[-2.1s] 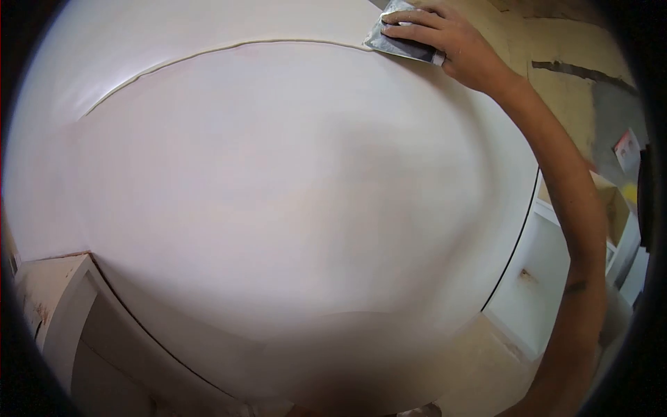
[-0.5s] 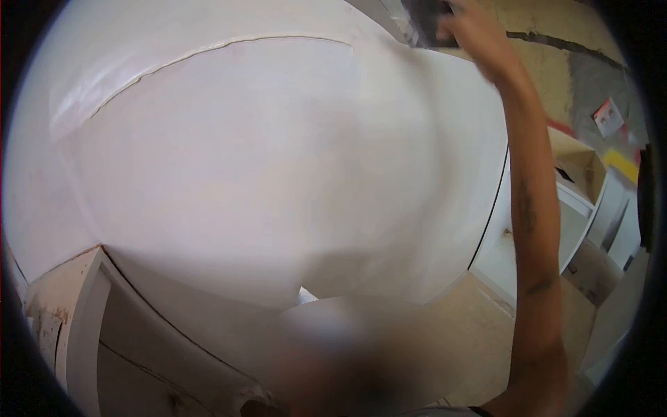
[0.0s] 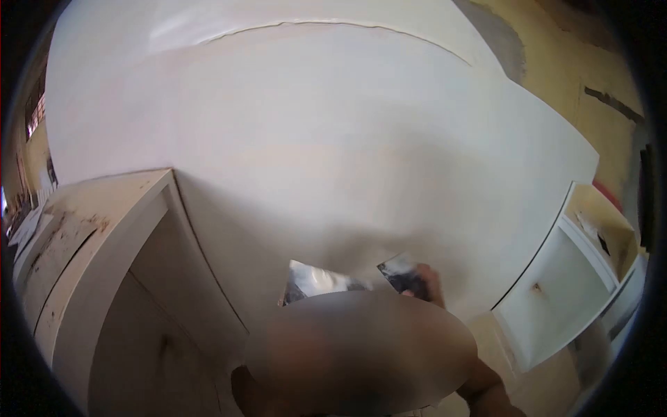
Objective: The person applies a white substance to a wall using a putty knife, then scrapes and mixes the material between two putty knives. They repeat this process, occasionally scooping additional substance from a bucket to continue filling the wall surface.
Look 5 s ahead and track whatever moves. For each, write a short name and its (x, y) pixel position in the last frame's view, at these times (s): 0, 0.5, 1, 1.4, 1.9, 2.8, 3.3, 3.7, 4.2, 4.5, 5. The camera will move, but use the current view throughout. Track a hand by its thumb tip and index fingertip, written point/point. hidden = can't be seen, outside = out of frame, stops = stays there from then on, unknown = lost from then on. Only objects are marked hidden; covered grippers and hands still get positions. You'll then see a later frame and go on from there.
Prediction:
metal putty knife: (402, 276) (304, 237) (143, 88) (143, 80) (137, 86) (235, 43) (424, 44) (482, 80) (492, 118) (450, 177) (344, 291)
metal putty knife: (318, 286) hidden hidden hidden hidden hidden hidden hidden (347, 294) (359, 292) (275, 306)
left hand: (293, 309)/(306, 288) (274, 342)/(294, 334) (277, 347)/(281, 335) (261, 352)/(269, 339) (285, 339)/(293, 325) (304, 337)/(313, 323) (331, 339)/(345, 322) (336, 337)/(342, 321) (327, 315)/(348, 308) (339, 315)/(363, 310) (281, 330)/(279, 300)
right hand: (396, 302)/(386, 282) (313, 249)/(303, 221) (149, 76)/(149, 73) (146, 65)/(149, 65) (141, 73)/(147, 73) (243, 33)/(233, 39) (443, 51)/(417, 38) (494, 90)/(479, 72) (511, 138)/(494, 111) (408, 327)/(400, 305) (355, 313)/(353, 284)

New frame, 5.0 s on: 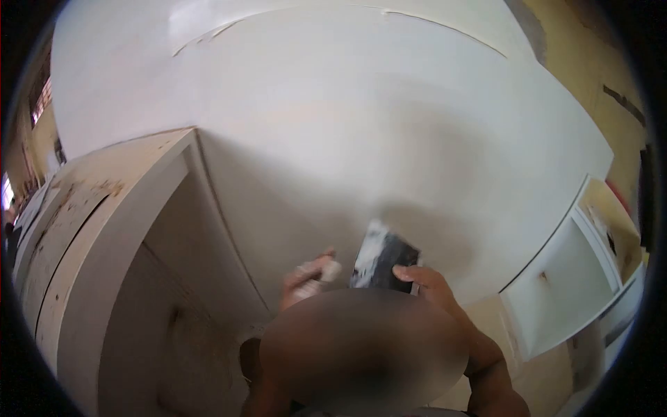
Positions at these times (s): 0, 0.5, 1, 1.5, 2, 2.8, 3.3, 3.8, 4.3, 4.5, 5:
metal putty knife: (385, 261) (234, 89) (167, 67) (325, 19) (490, 55) (545, 119) (489, 45) (279, 33) (192, 106) (197, 132) (322, 260)
metal putty knife: (318, 277) (271, 286) hidden hidden hidden hidden hidden hidden hidden hidden (302, 275)
left hand: (324, 304)/(322, 270) (273, 325)/(290, 310) (292, 332)/(292, 310) (316, 322)/(317, 296) (344, 311)/(343, 286) (331, 298)/(352, 292) (286, 339)/(290, 330) (254, 334)/(269, 324) (249, 339)/(262, 329) (245, 337)/(259, 325) (276, 283)/(297, 277)
right hand: (396, 284)/(393, 254) (244, 109)/(234, 104) (174, 51)/(178, 50) (345, 7)/(318, 10) (499, 65)/(481, 46) (550, 133)/(547, 113) (491, 69)/(493, 60) (287, 44)/(295, 34) (198, 116)/(204, 102) (218, 149)/(215, 130) (329, 303)/(324, 275)

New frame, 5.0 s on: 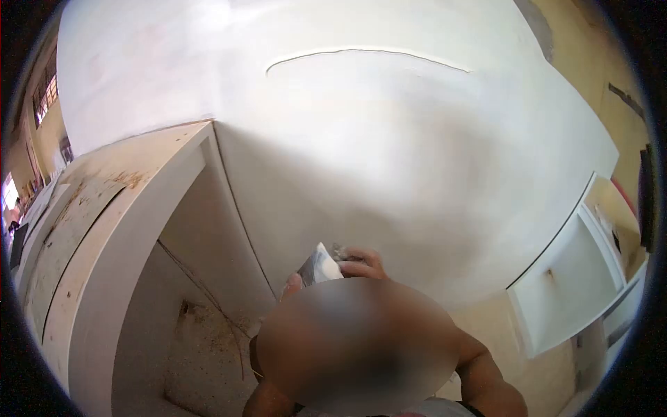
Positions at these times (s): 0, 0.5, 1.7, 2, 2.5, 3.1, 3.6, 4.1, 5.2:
metal putty knife: (342, 253) (381, 256) (189, 81) (253, 56) (460, 63) (524, 111) (497, 232) (468, 258) (422, 66)
metal putty knife: (321, 269) (327, 260) hidden hidden (364, 300) (377, 295) (429, 261) (437, 246) (315, 313)
left hand: (295, 278)/(317, 272) (329, 297)/(348, 282) (300, 329)/(295, 320) (319, 318)/(317, 305) (350, 319)/(352, 304) (359, 285)/(372, 286) (409, 249)/(429, 246) (432, 259)/(432, 237) (310, 325)/(320, 306)
right hand: (348, 297)/(345, 269) (398, 289)/(390, 260) (196, 69)/(200, 67) (265, 50)/(252, 48) (483, 66)/(450, 53) (532, 127)/(523, 107) (491, 251)/(498, 220) (473, 267)/(467, 257) (421, 89)/(426, 84)

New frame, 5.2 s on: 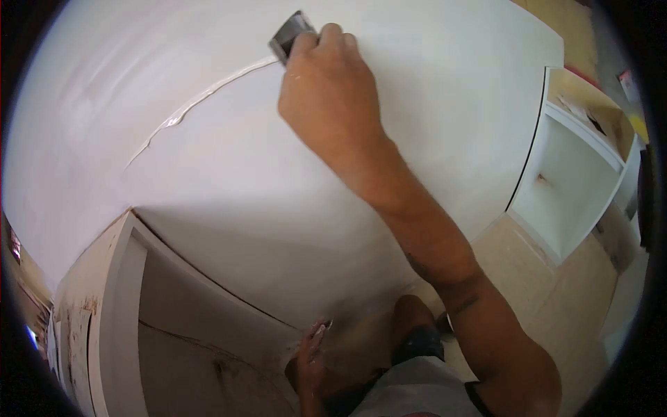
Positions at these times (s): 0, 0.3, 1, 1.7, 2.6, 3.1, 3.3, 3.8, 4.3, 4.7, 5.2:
metal putty knife: (297, 40) (174, 102) (110, 200) (316, 283) hidden hidden hidden hidden (363, 79) (429, 80) (476, 85)
metal putty knife: (321, 333) (308, 341) (298, 342) (292, 309) (286, 326) (278, 342) (276, 340) (297, 318) (342, 299) (352, 296) (376, 285)
left hand: (322, 345)/(322, 325) (312, 347)/(309, 331) (305, 353)/(295, 337) (257, 312)/(279, 294) (296, 342)/(292, 325) (284, 352)/(284, 337) (281, 350)/(280, 335) (302, 327)/(302, 312) (346, 308)/(345, 289) (350, 306)/(347, 293) (360, 283)/(361, 277)
right hand: (307, 67)/(312, 58) (192, 123)/(196, 101) (131, 215)/(128, 202) (320, 293)/(301, 280) (114, 208)/(108, 207) (116, 204)/(111, 197) (112, 205)/(113, 195) (158, 161)/(148, 149) (372, 63)/(328, 60) (457, 66)/(429, 50) (484, 100)/(470, 70)

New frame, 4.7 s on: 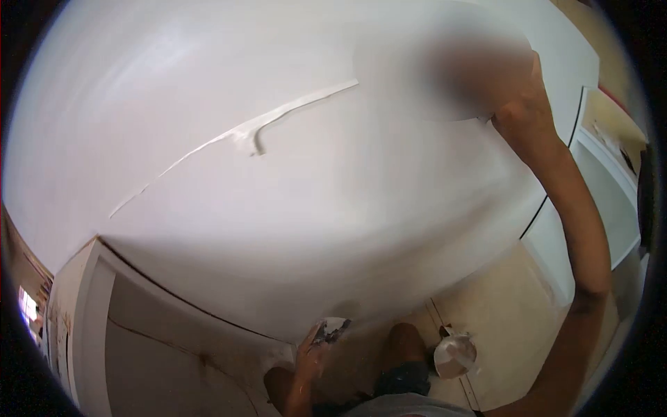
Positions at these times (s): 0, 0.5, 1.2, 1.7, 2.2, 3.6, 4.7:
metal putty knife: (441, 102) (508, 110) (161, 174) (125, 205) (139, 240) (110, 213) (284, 145)
metal putty knife: (330, 332) (353, 331) (286, 354) (270, 352) (264, 345) (272, 350) (322, 333)
left hand: (327, 343)/(326, 328) (334, 329)/(339, 318) (267, 352)/(276, 344) (253, 355)/(261, 346) (238, 345)/(254, 334) (279, 365)/(283, 354) (320, 349)/(334, 334)
right hand: (485, 82)/(446, 56) (516, 130)/(502, 88) (177, 198)/(180, 173) (135, 218)/(124, 198) (143, 257)/(136, 234) (119, 211)/(108, 208) (314, 153)/(272, 141)

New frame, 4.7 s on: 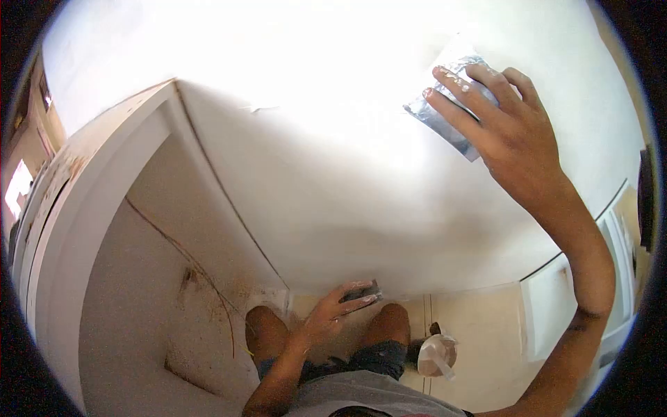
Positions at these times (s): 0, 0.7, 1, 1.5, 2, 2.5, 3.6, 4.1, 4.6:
metal putty knife: (453, 101) (542, 152) (523, 220) (472, 268) (517, 232) (439, 124) (226, 263) (341, 255) (214, 177)
metal putty knife: (361, 294) (387, 288) (425, 284) (389, 265) (366, 311) (297, 323) (240, 300) (239, 273) (254, 296)
left hand: (349, 311)/(375, 297) (374, 303)/(378, 280) (405, 266)/(426, 267) (375, 282)/(381, 262) (348, 322)/(373, 317) (289, 333)/(304, 324) (216, 292)/(232, 283) (225, 289)/(235, 270) (262, 318)/(267, 297)
right hand: (472, 120)/(449, 93) (537, 170)/(542, 142) (513, 242)/(528, 206) (454, 287)/(457, 267) (516, 242)/(512, 234) (430, 149)/(452, 125) (221, 266)/(204, 246) (336, 271)/(338, 245) (234, 176)/(212, 155)

